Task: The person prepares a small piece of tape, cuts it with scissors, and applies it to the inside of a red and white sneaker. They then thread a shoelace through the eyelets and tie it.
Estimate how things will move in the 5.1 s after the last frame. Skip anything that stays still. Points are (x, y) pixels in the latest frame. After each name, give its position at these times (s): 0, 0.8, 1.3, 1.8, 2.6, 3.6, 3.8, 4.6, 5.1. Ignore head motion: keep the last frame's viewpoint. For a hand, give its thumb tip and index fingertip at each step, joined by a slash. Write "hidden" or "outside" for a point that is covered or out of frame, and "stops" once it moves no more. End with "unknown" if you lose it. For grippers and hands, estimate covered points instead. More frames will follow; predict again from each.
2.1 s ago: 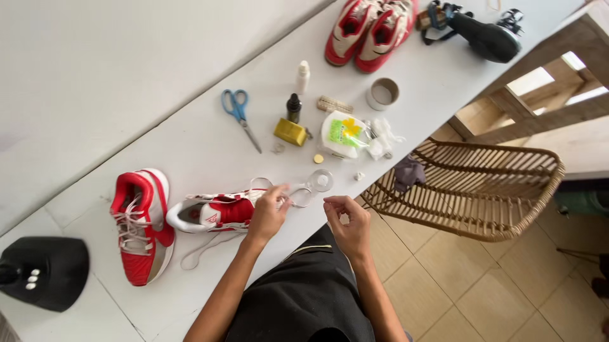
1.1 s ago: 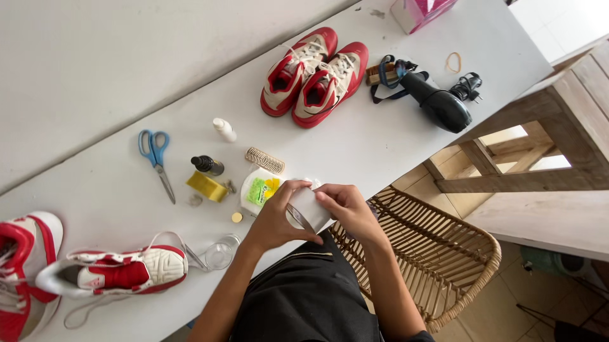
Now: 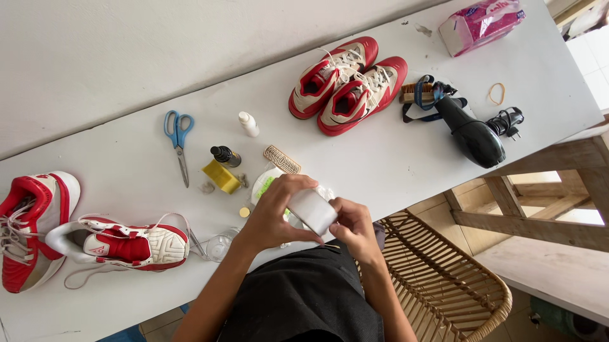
roll of clear tape: (311, 211) (301, 224) (295, 227) (293, 227) (293, 230) (298, 242) (299, 244) (302, 252) (301, 253)
left hand: (326, 243)/(316, 184) (308, 254)/(295, 217) (295, 253)/(289, 221) (290, 251)/(288, 219) (300, 260)/(288, 227) (310, 279)/(297, 237) (312, 281)/(299, 239) (324, 282)/(304, 249) (324, 283)/(302, 251)
right hand: (328, 227)/(329, 224) (321, 238)/(314, 233) (319, 238)/(317, 242) (319, 239)/(315, 243) (321, 236)/(312, 241) (321, 247)/(305, 229) (323, 252)/(305, 232) (320, 254)/(313, 240) (318, 258)/(310, 243)

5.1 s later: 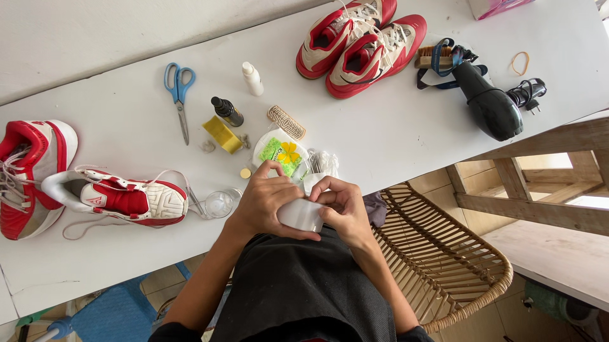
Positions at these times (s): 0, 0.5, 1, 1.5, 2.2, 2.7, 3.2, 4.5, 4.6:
roll of clear tape: (301, 216) (290, 207) (290, 208) (288, 207) (253, 215) (193, 231) (162, 236) (116, 235) (114, 234)
left hand: (323, 235)/(302, 203) (290, 230)/(283, 196) (296, 233)/(283, 198) (295, 230)/(283, 196) (256, 226)/(251, 206) (182, 218)/(200, 206) (151, 224)/(182, 204) (84, 239)/(131, 217) (72, 242)/(129, 218)
right hand: (319, 214)/(311, 199) (315, 215)/(307, 194) (314, 207)/(308, 204) (315, 203)/(305, 203) (275, 207)/(273, 210) (197, 219)/(195, 226) (167, 227)/(158, 226) (134, 254)/(121, 224) (137, 252)/(136, 231)

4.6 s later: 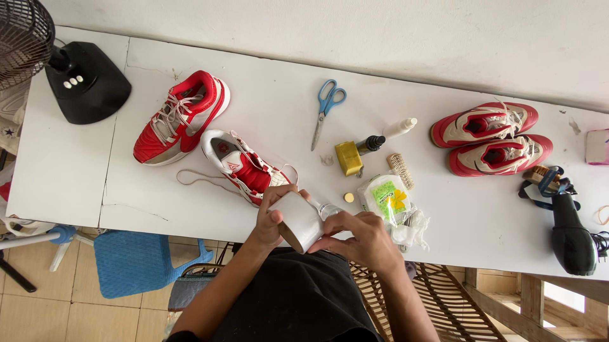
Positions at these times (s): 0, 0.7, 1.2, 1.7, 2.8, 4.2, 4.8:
roll of clear tape: (297, 221) (294, 226) (294, 223) (286, 214) (291, 191) (300, 191) (284, 190)
left hand: (273, 215)/(292, 207) (274, 229)/(288, 212) (286, 228)/(289, 212) (285, 207)/(285, 202) (264, 164)/(283, 184) (322, 170)/(317, 171) (304, 153)/(301, 157)
right hand: (314, 247)/(324, 231) (312, 250)/(321, 229) (321, 232)/(318, 223) (314, 217)/(315, 220) (314, 215)/(314, 223) (313, 160)/(310, 161) (344, 103)/(334, 90)

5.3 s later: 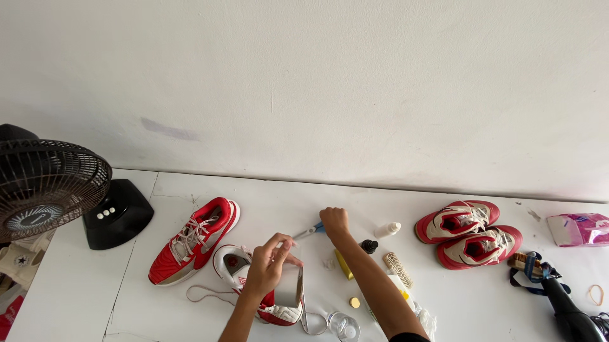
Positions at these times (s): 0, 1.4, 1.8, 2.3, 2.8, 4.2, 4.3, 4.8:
roll of clear tape: (288, 285) outside outside outside outside outside outside outside
blue-handled scissors: (313, 230) outside outside outside outside outside outside outside
left hand: (290, 242)/(296, 249) outside/(291, 340) outside outside outside outside outside outside
right hand: (339, 226)/(329, 227) outside outside outside outside outside outside outside

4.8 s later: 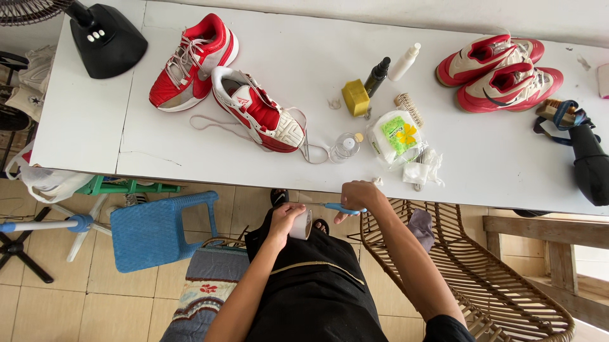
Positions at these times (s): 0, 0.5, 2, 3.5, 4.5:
roll of clear tape: (301, 224) (254, 218) (208, 155) stops
blue-handled scissors: (332, 206) (288, 195) (231, 110) stops
red and white sneaker with white toe and loose lace: (258, 111) (258, 111) (258, 111) (259, 93) (261, 93)
small piece of clear tape: hidden (300, 183) (296, 182) hidden (302, 145)
left hand: (307, 206)/(305, 204) (257, 220)/(252, 198) (296, 188)/(296, 177) (250, 130)/(252, 113) (291, 151)/(309, 136)
right hand: (340, 213)/(342, 209) (304, 212)/(311, 211) (297, 186)/(297, 183) (303, 124)/(292, 123) (305, 158)/(311, 155)

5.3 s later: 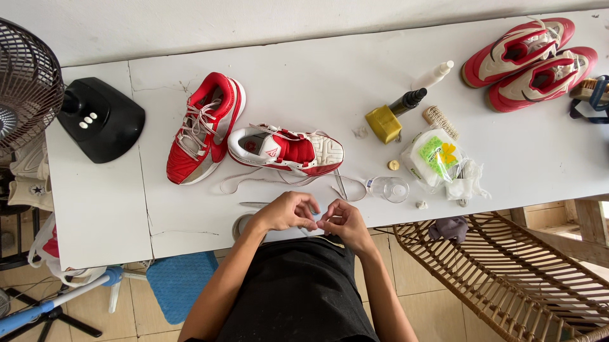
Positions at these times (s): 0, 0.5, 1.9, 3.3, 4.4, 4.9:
loose white shoelace: (343, 188) (341, 183) (314, 183) (306, 181) stops
small piece of clear tape: (320, 221) (300, 193) (303, 187) (297, 188) (299, 194) (300, 195)
left hand: (317, 231)/(319, 214) (298, 194)/(302, 190) (299, 190)/(305, 183) (298, 196)/(298, 192) (298, 198)/(299, 195) (296, 200)/(299, 198)
right hand: (317, 226)/(327, 216) (337, 191)/(337, 190) (306, 185)/(308, 183) (298, 188)/(300, 186) (303, 197)/(302, 192) (302, 199)/(304, 191)

